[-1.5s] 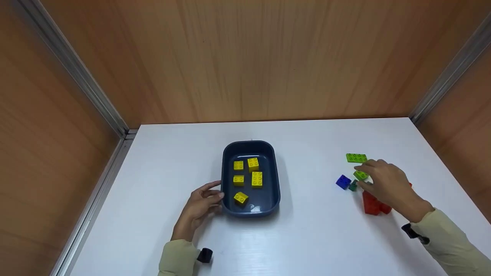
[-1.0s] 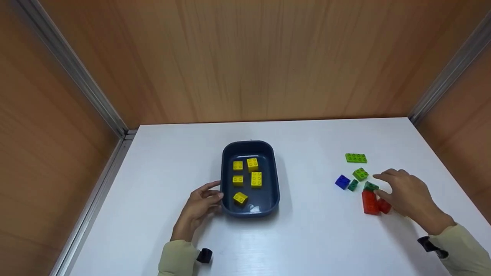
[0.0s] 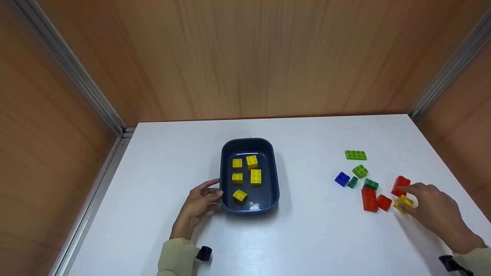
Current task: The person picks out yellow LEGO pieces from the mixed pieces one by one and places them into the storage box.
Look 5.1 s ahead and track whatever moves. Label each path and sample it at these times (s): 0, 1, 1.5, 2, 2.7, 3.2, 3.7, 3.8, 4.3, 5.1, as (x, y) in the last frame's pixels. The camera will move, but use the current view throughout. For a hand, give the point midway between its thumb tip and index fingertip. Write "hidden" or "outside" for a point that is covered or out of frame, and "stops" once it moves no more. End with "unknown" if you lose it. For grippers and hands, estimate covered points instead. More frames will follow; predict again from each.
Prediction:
yellow LEGO brick: (403, 204) (403, 204) (403, 204) (403, 204) (403, 204) (404, 195) (382, 178) (376, 175) (346, 164) (305, 159)
right hand: (398, 202) (405, 207) (405, 206) (403, 205) (401, 208) (401, 198) (378, 180) (372, 177) (342, 166) (301, 159)

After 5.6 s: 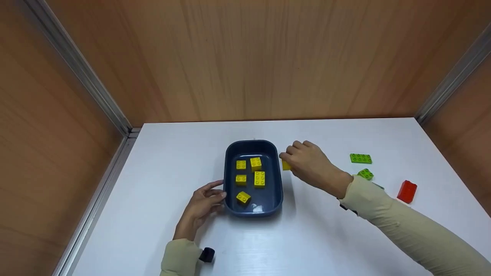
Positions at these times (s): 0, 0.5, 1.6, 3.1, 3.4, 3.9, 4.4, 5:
yellow LEGO brick: (287, 164) (271, 174) (259, 189) (260, 195) stops
right hand: (282, 162) (265, 170) (250, 185) (249, 191) (250, 187) (246, 182) (249, 179) (270, 167)

